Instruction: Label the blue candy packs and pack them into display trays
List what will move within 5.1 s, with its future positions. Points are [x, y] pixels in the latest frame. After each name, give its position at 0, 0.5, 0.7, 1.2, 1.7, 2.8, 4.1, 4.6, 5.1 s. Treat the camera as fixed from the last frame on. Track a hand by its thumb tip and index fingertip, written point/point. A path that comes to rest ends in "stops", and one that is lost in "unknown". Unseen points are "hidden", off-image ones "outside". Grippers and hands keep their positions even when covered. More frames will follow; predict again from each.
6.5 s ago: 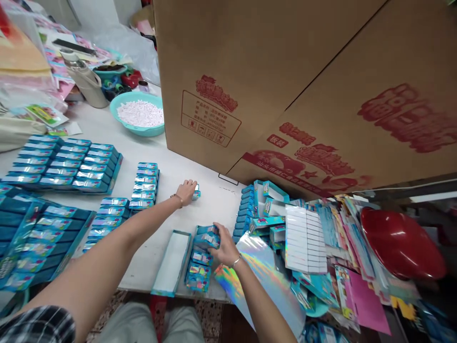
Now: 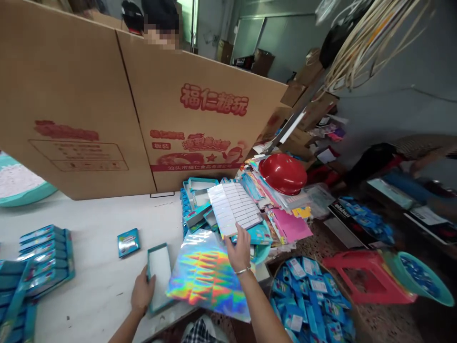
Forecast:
empty blue display tray: [160, 276] [183, 271] stops
sheet of label stickers: [234, 208] [235, 208] [236, 209] [195, 260] [145, 280] [133, 248] stops
empty blue display tray: hidden hidden hidden hidden [220, 216] [156, 216] [88, 265] stops
empty blue display tray: hidden hidden hidden hidden [248, 243] [236, 203] [95, 230] stops
empty blue display tray: hidden hidden hidden hidden hidden [202, 185] [201, 190] [201, 191] [174, 202]
empty blue display tray: hidden hidden hidden hidden hidden hidden hidden [190, 198] [155, 210]
left hand: [153, 274]/[148, 267] [220, 200]/[213, 189] [225, 197]/[222, 188] [171, 281]/[173, 279] [131, 262]/[135, 251] [144, 235]/[145, 239] [190, 210]/[186, 215] [195, 207]/[191, 210] [147, 224]/[144, 233]
right hand: [229, 236]/[237, 225] [241, 220]/[250, 216] [238, 225]/[243, 218] [235, 233]/[227, 229] [164, 247]/[165, 246] [249, 191]/[248, 192] [188, 191]/[194, 187] [193, 190]/[194, 192] [161, 212]/[160, 212]

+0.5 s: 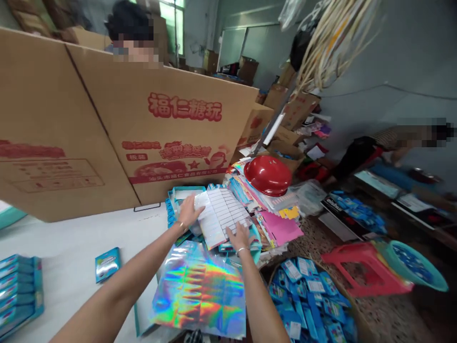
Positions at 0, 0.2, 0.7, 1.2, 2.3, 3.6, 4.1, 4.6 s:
sheet of label stickers: [220, 215] [221, 216] [168, 281] [98, 317] [75, 283] stops
empty blue display tray: hidden hidden hidden [195, 229] [128, 235] [56, 297] stops
empty blue display tray: hidden hidden hidden [224, 256] [219, 211] [64, 256] stops
empty blue display tray: hidden hidden hidden hidden [185, 194] [187, 199] [186, 200] [155, 215]
empty blue display tray: hidden hidden hidden hidden hidden hidden [175, 209] [136, 225]
left hand: [202, 209]/[196, 197] [209, 204]/[206, 196] [141, 309]/[148, 305] [89, 294]/[99, 278] [117, 257]/[120, 261] [173, 222]/[169, 228] [179, 218]/[175, 221] [124, 243]/[121, 253]
right hand: [227, 228]/[237, 222] [223, 233]/[229, 225] [216, 244]/[210, 240] [131, 271]/[135, 269] [232, 196]/[233, 197] [170, 202]/[177, 197] [175, 201]/[177, 202] [134, 230]/[132, 230]

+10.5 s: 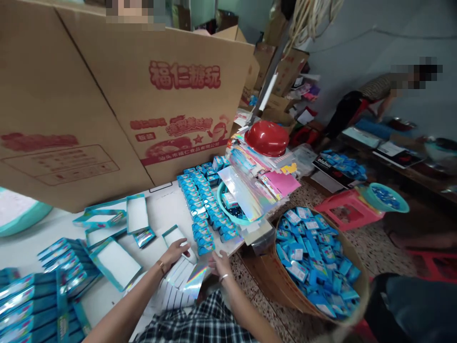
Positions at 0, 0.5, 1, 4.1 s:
sheet of label stickers: [177, 284] [177, 284] [138, 315] hidden
left hand: [193, 242]/[187, 239] [189, 270]/[184, 249] [141, 274]/[144, 266] unknown
right hand: [211, 248]/[215, 248] [203, 254]/[205, 253] [180, 268]/[183, 272] unknown

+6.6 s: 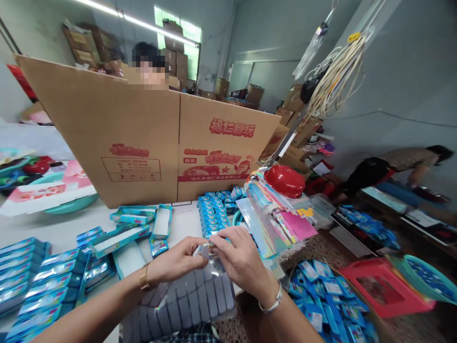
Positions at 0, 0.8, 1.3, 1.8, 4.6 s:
sheet of label stickers: [182, 297] [173, 304] [174, 304] [177, 310] hidden
holographic label strip: [207, 248] [196, 244] [198, 246] [202, 248] hidden
left hand: [212, 262]/[217, 264] [196, 263]/[204, 262] [195, 261]/[204, 258] [199, 266]/[209, 261] outside
right hand: [217, 248]/[209, 238] [211, 261]/[199, 247] [210, 259]/[199, 251] [217, 267]/[202, 254] unknown

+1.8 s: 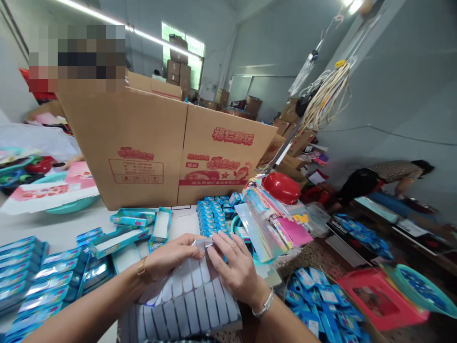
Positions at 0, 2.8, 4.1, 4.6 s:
holographic label strip: [207, 244] hidden [213, 277] [212, 278]
left hand: [206, 258]/[214, 255] outside [208, 275]/[207, 282] [206, 273]/[206, 279]

